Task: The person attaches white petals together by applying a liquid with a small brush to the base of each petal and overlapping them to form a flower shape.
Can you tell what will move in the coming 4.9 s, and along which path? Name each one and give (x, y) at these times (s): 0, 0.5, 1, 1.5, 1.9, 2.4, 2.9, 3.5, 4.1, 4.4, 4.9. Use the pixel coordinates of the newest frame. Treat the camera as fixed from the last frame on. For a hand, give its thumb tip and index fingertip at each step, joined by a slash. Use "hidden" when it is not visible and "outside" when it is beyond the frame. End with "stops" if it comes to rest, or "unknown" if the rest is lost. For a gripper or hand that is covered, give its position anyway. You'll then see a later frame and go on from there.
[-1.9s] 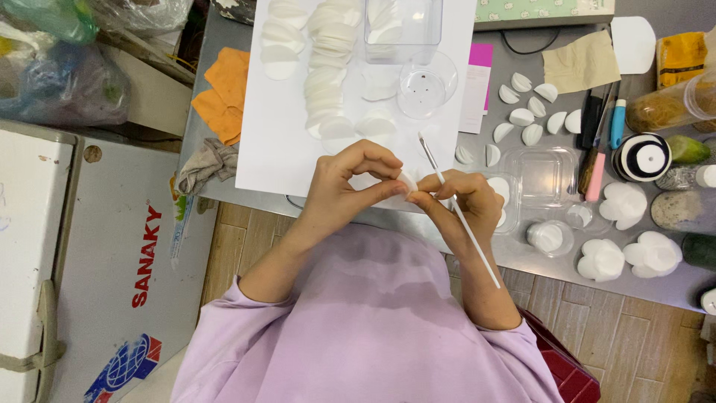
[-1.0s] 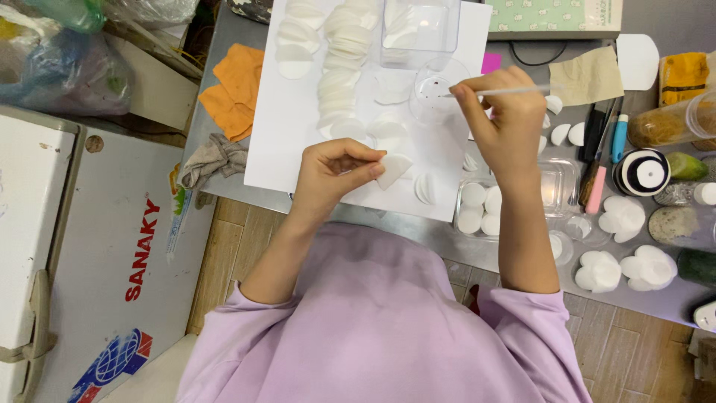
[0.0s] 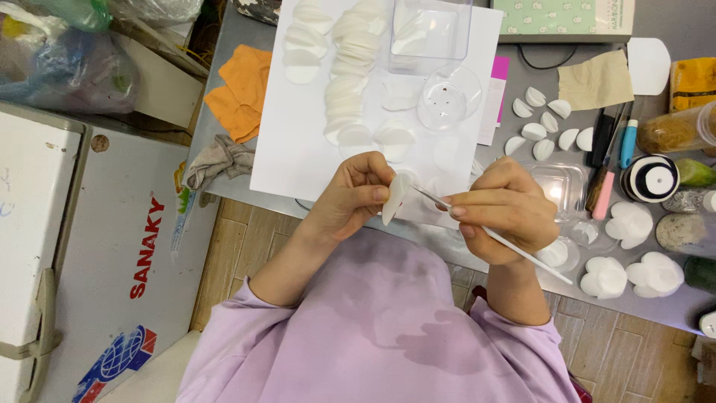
thin white paintbrush: (490, 233) (516, 231) (522, 246) (507, 238) (476, 214) (478, 214) (476, 221) (466, 216) (479, 204) (476, 207) (469, 210)
layered white petal cluster: (394, 199) (409, 210) (486, 236) (456, 215) (424, 181) (427, 180) (434, 180) (423, 191) (428, 191) (428, 200) (419, 207)
folded white petal: (394, 137) (394, 137) (394, 137) (409, 146) (427, 178) (433, 179) (440, 181) hidden hidden hidden hidden
left hand: (386, 190)/(384, 180) (397, 201)/(406, 193) (393, 148)/(405, 132) (399, 144)/(388, 144) (414, 170)/(401, 180) (416, 175)/(405, 183) (425, 193)/(415, 182) (419, 190)/(417, 165) (420, 183)/(434, 160) (427, 216)/(438, 179) (421, 189)/(428, 185)
right hand: (454, 217)/(458, 208) (510, 234)/(491, 195) (492, 244)/(500, 226) (468, 219)/(484, 214) (432, 186)/(446, 183) (434, 184)/(448, 181) (433, 186)/(453, 185) (424, 194)/(438, 193) (435, 191)/(443, 189) (439, 200)/(446, 198) (429, 206)/(433, 204)

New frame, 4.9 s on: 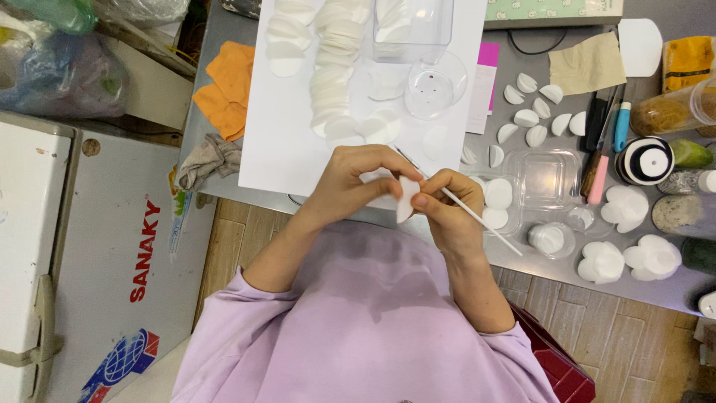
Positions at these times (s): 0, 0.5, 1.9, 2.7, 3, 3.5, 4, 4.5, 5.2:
thin white paintbrush: (458, 200) (464, 205) (432, 216) (341, 268) (351, 267) (415, 246) (495, 230) (553, 181) (583, 167)
layered white petal cluster: (406, 199) (412, 190) (356, 231) (175, 302) (211, 297) (333, 262) (476, 224) (573, 141) (601, 124)
pink and white notepad: (483, 88) (483, 88) (483, 88) (483, 88) (483, 88) (483, 88) (483, 88) (483, 88) (450, 68)
left hand: (407, 181)/(414, 177) (412, 214)/(418, 165) (376, 247)/(380, 206) (277, 288)/(275, 240) (280, 294)/(285, 247) (363, 265)/(357, 219) (449, 239)/(456, 199) (494, 154)/(498, 144) (481, 100)/(467, 69)
right hand: (417, 198)/(421, 196) (416, 195)/(430, 188) (390, 227)/(413, 207) (305, 277)/(332, 253) (319, 269)/(342, 257) (386, 255)/(402, 235) (470, 231)/(479, 220) (525, 159)/(535, 166) (555, 146)/(562, 152)

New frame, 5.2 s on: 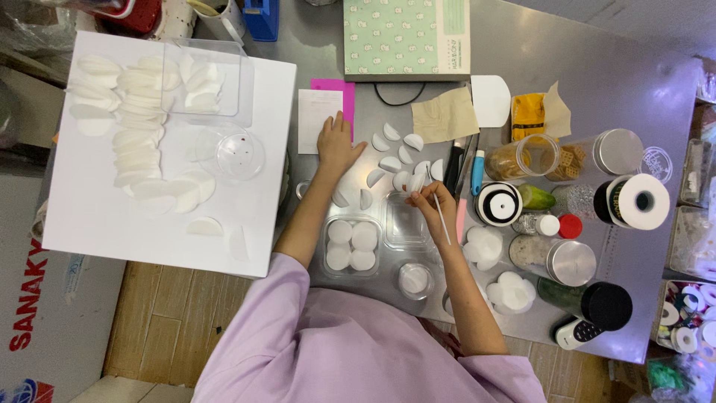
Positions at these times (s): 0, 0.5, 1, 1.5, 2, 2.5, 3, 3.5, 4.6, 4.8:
thin white paintbrush: (440, 213) (424, 195) (392, 155) (390, 221) (286, 220) (322, 253) (241, 298) (229, 238) (198, 250) (198, 247)
layered white petal cluster: (412, 185) (405, 176) (343, 126) (343, 126) (343, 126) hidden hidden hidden hidden hidden
white oval petal piece: (154, 196) (154, 196) (154, 196) (154, 196) (154, 196) (154, 196) (157, 199) (149, 224) (161, 208) (159, 206)
pink and white notepad: (324, 116) (332, 89) (337, 113) hidden hidden hidden hidden hidden hidden hidden
left hand: (364, 144)/(347, 116) (346, 125)/(343, 102) (332, 293)/(339, 283) (238, 267)/(220, 247) (164, 233)/(151, 223) (148, 202)/(133, 186) (169, 193)/(145, 182) (148, 221)/(142, 207) (110, 134)/(90, 104) (110, 128)/(92, 99)
right hand: (414, 192)/(422, 198) (402, 186)/(414, 187) (381, 141)/(387, 121) (386, 182)/(383, 179) (277, 219)/(286, 190) (316, 222)/(318, 220) (226, 267)/(242, 256) (193, 226)/(199, 200) (177, 216)/(188, 209) (177, 213)/(185, 208)

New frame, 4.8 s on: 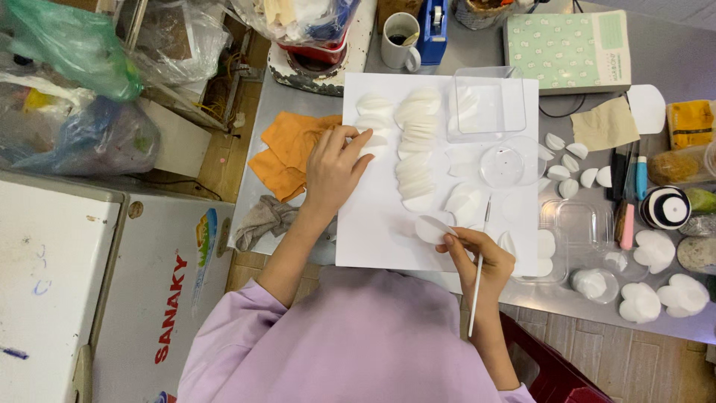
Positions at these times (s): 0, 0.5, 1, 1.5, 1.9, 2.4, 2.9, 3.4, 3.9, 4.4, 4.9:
thin white paintbrush: (479, 266) (474, 259) (474, 251) (486, 256) (476, 260) (476, 248) (501, 268) (479, 285) (553, 147) (576, 283) (543, 275)
white oval petal piece: (433, 229) (430, 226) (422, 225) (426, 226) (435, 224) (445, 251) (449, 242) (432, 251) (383, 225) (413, 229) (427, 238)
creased white petal: (374, 144) (372, 147) (425, 217) (435, 221) (438, 223) hidden hidden hidden hidden hidden hidden
left hand: (370, 158)/(369, 133) (370, 151)/(368, 146) (402, 211)/(413, 194) (412, 213)/(419, 199) (437, 218)/(445, 195) (424, 234)/(440, 213) (436, 263)/(446, 240) (418, 269)/(430, 235) (362, 226)/(390, 217) (389, 222)/(419, 218) (402, 230)/(438, 225)
right hand: (447, 236)/(450, 230) (445, 231)/(449, 225) (437, 225)/(445, 228) (450, 229)/(456, 229) (444, 231)/(442, 224) (485, 247)/(462, 247) (459, 244)/(470, 238) (434, 265)/(441, 259) (524, 147)/(533, 150) (548, 286)/(521, 259) (518, 281)/(498, 252)

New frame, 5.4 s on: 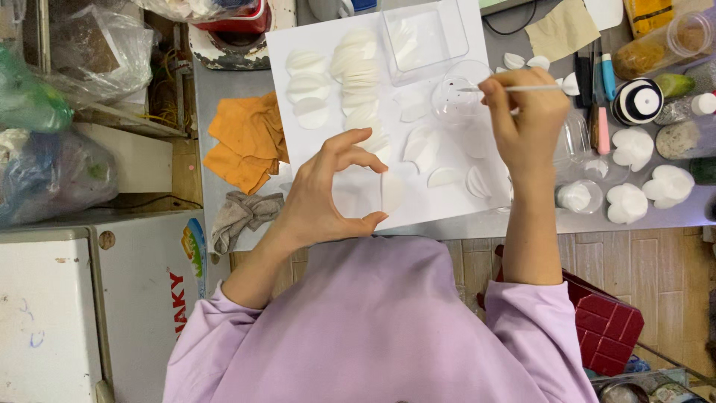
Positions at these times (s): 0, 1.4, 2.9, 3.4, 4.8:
thin white paintbrush: (509, 88) (489, 187) (470, 191) (465, 188) (471, 188)
white oval petal piece: (389, 193) (404, 203) (423, 175) stops
left hand: (381, 215)/(367, 136) (398, 222)/(415, 172) (409, 159)/(399, 163) (410, 166)/(402, 171) (409, 171)/(399, 180)
right hand: (485, 77)/(488, 92) (491, 200)/(467, 182) (435, 182)/(444, 176) (429, 176)/(437, 170) (432, 180)/(443, 173)

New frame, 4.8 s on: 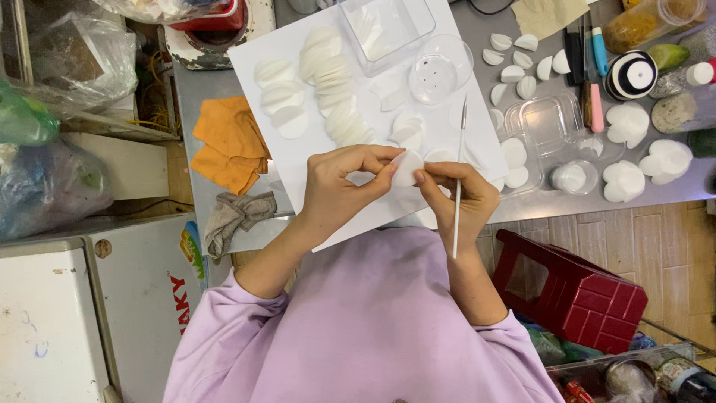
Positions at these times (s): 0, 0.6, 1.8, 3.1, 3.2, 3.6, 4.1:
thin white paintbrush: (460, 177) (460, 181) (499, 68) (452, 199) (449, 209) (437, 179) (481, 182)
white oval petal piece: (407, 168) (413, 169) (370, 170) (367, 168) (368, 168) (415, 205) (445, 182)
left hand: (393, 165)/(384, 175) (400, 183)/(398, 172) (366, 165)/(364, 157) (359, 162)/(374, 146) (359, 162)/(374, 146) (408, 193)/(404, 177) (401, 137)/(387, 127)
right hand: (420, 172)/(430, 164) (420, 173)/(431, 171) (479, 51)/(465, 45) (440, 196)/(433, 184) (439, 208)/(431, 196) (413, 199)/(418, 184) (456, 187)/(468, 180)

